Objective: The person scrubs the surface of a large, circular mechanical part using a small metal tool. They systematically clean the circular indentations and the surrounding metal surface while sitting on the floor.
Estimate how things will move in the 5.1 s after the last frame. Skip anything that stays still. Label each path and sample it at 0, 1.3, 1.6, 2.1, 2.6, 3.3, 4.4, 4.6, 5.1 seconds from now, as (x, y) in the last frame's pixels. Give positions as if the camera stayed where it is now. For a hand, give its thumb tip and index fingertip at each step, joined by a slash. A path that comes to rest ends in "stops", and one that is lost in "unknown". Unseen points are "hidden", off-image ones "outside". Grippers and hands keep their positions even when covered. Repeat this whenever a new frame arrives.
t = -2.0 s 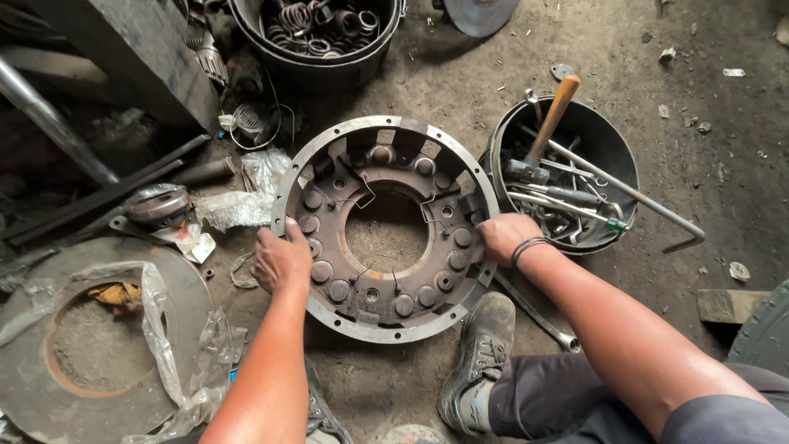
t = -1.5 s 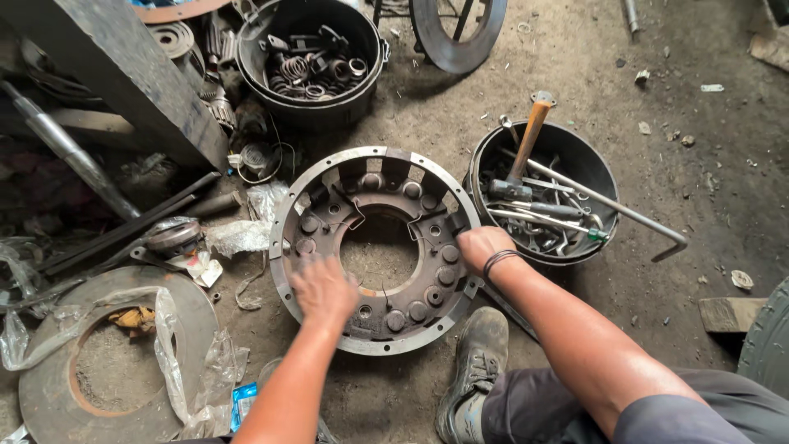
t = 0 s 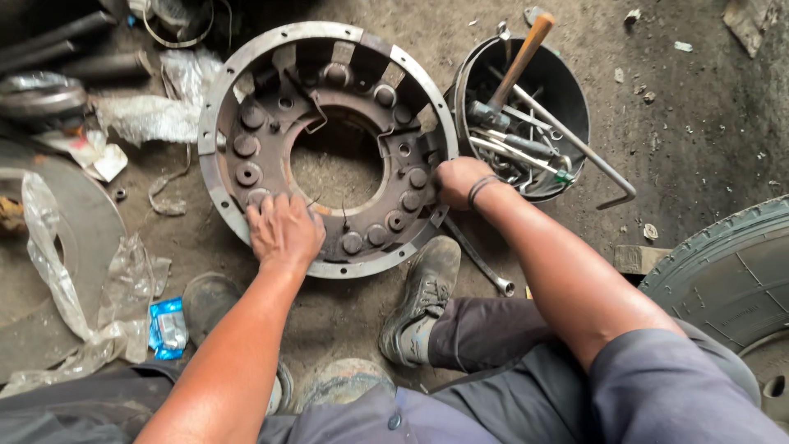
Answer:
large round metal clutch cover: (330, 152) (330, 172) stops
small flat metal scraper: (434, 180) (433, 170) (430, 173) (431, 168) (430, 189) (428, 218) stops
left hand: (315, 214)/(298, 210) (319, 236)/(304, 236) (320, 237)/(304, 235) (321, 236)/(306, 235) stops
right hand: (442, 195)/(445, 190) (446, 188)/(447, 185) (442, 184)/(446, 184) (446, 184)/(446, 182) (456, 188)/(453, 186) (441, 224)/(438, 221) (438, 230)/(433, 225) stops

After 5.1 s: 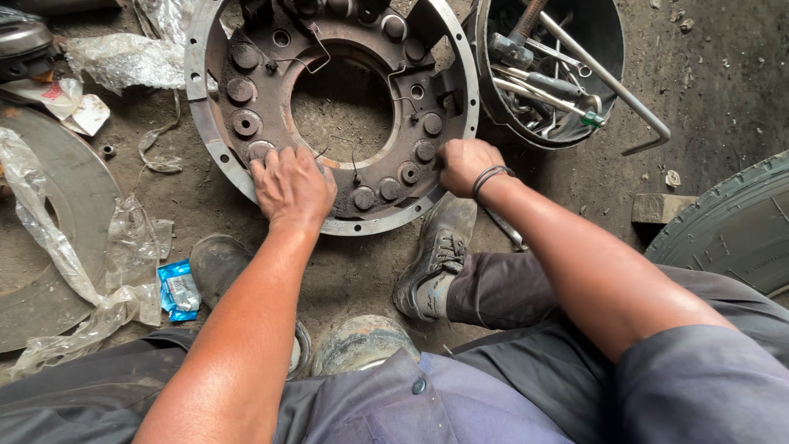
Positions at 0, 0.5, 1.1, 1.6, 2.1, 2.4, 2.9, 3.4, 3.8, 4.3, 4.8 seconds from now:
large round metal clutch cover: (334, 100) (333, 101) (332, 103) (332, 101) (334, 97) (334, 97) (324, 93) (310, 86) (339, 86) (327, 87) (328, 88)
small flat metal scraper: (436, 165) (433, 166) (432, 170) (446, 157) (454, 165) (450, 117) (447, 124) (464, 152) (464, 146) (441, 163) (442, 161)
left hand: (320, 170)/(303, 167) (319, 171)/(302, 168) (318, 170)/(301, 170) (318, 172)/(298, 165) (289, 152)/(277, 148) (241, 150)/(179, 130) (217, 130)/(178, 119) (182, 68)/(155, 47) (261, 78)/(215, 38) (331, 165)/(308, 162) (331, 168)/(309, 164)
right hand: (447, 175)/(439, 169) (446, 172)/(439, 165) (439, 178)/(433, 175) (460, 156)/(456, 151) (454, 165)/(452, 158) (468, 121)/(469, 114) (464, 126)/(465, 118) (480, 153)/(475, 144) (478, 153)/(473, 142) (460, 162)/(452, 154) (455, 162)/(451, 155)

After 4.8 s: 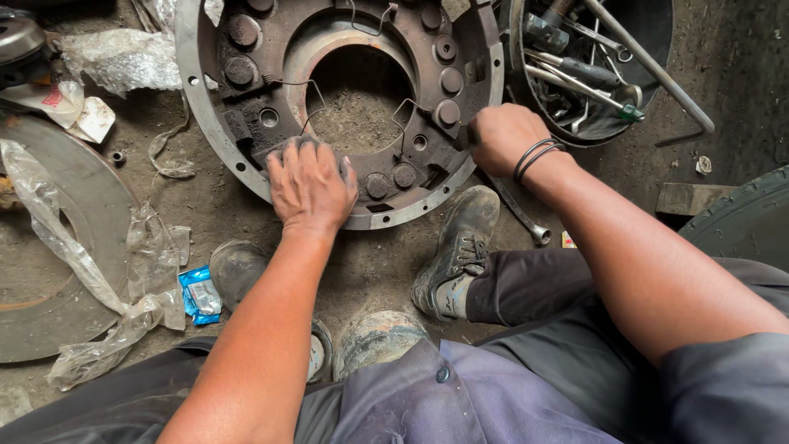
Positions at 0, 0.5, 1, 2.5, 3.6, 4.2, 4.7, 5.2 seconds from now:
large round metal clutch cover: (343, 74) (345, 74) (340, 75) (373, 91) (352, 100) (343, 86) stops
small flat metal scraper: (465, 149) (457, 163) (464, 148) (461, 164) hidden (417, 200) (462, 145) (447, 147)
right hand: (479, 150)/(474, 143) (471, 155)/(462, 146) (475, 153)/(466, 140) (484, 154)/(477, 135) (480, 152)/(477, 142) (430, 193)/(423, 188) (471, 149)/(464, 138) (456, 136)/(452, 128)

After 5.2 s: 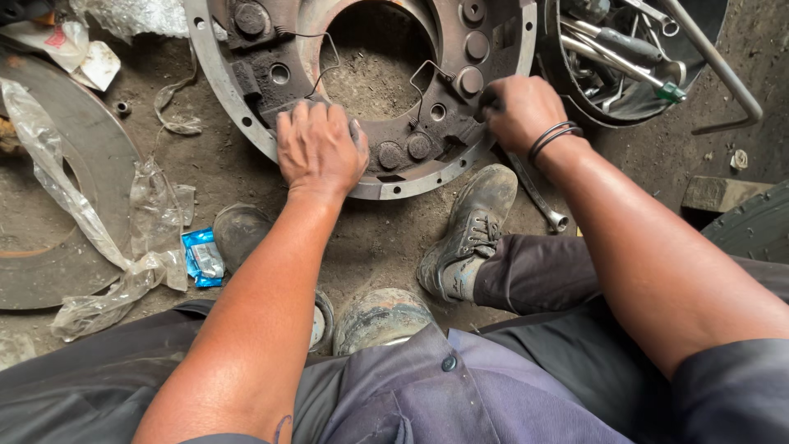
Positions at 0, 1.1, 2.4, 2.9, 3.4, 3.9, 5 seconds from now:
small flat metal scraper: (477, 122) (472, 113) (458, 127) (469, 134) (476, 112) hidden hidden
right hand: (488, 110)/(484, 101) (488, 110)/(488, 99) (471, 120)/(471, 117) (476, 127)/(473, 116) (477, 118)/(478, 115) (470, 139)/(462, 131) (476, 130)/(477, 129)

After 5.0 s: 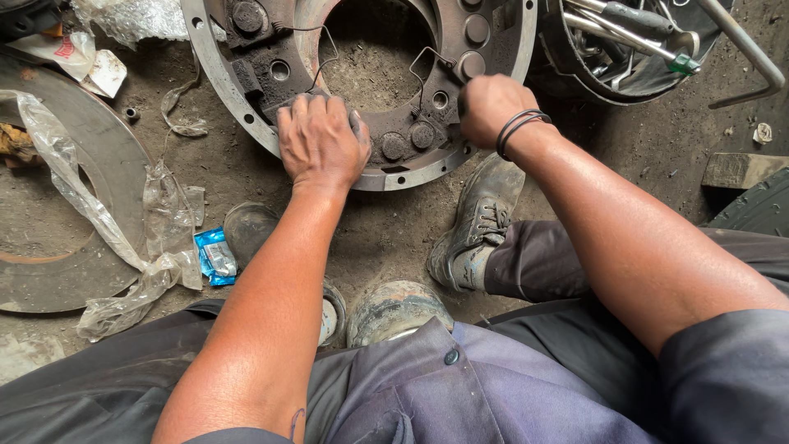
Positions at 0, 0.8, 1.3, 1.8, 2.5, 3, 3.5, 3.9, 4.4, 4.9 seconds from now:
small flat metal scraper: hidden (463, 118) (476, 105) (476, 103) (479, 97) (472, 97) (482, 95) hidden hidden hidden
right hand: (472, 115)/(472, 115) (468, 119)/(471, 112) (495, 99)/(483, 85) (498, 98)/(485, 86) (488, 90)/(482, 81) (482, 92)/(482, 76) (497, 89)/(493, 78) (494, 92)/(497, 83) (485, 89)/(485, 82) (479, 84)/(485, 77)

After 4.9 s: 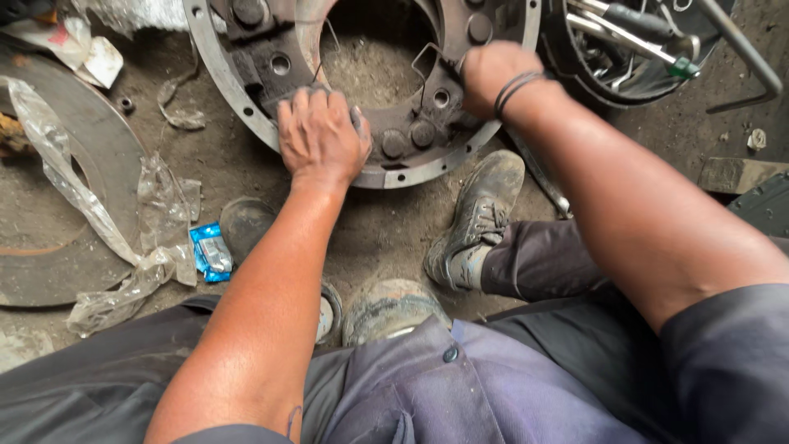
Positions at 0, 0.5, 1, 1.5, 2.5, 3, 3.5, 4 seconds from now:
large round metal clutch cover: (365, 39) (364, 41) (362, 38) (361, 37) (357, 35) (357, 35) (360, 30) (355, 23)
small flat metal scraper: hidden hidden hidden hidden hidden (485, 93) (495, 103) (497, 108)
right hand: (481, 87)/(487, 80) (485, 84)/(489, 80) (478, 83)/(473, 82) (482, 100)/(477, 82) (492, 90)/(494, 82) (497, 85)/(489, 70) (514, 97)/(514, 87) (510, 116)/(502, 105)

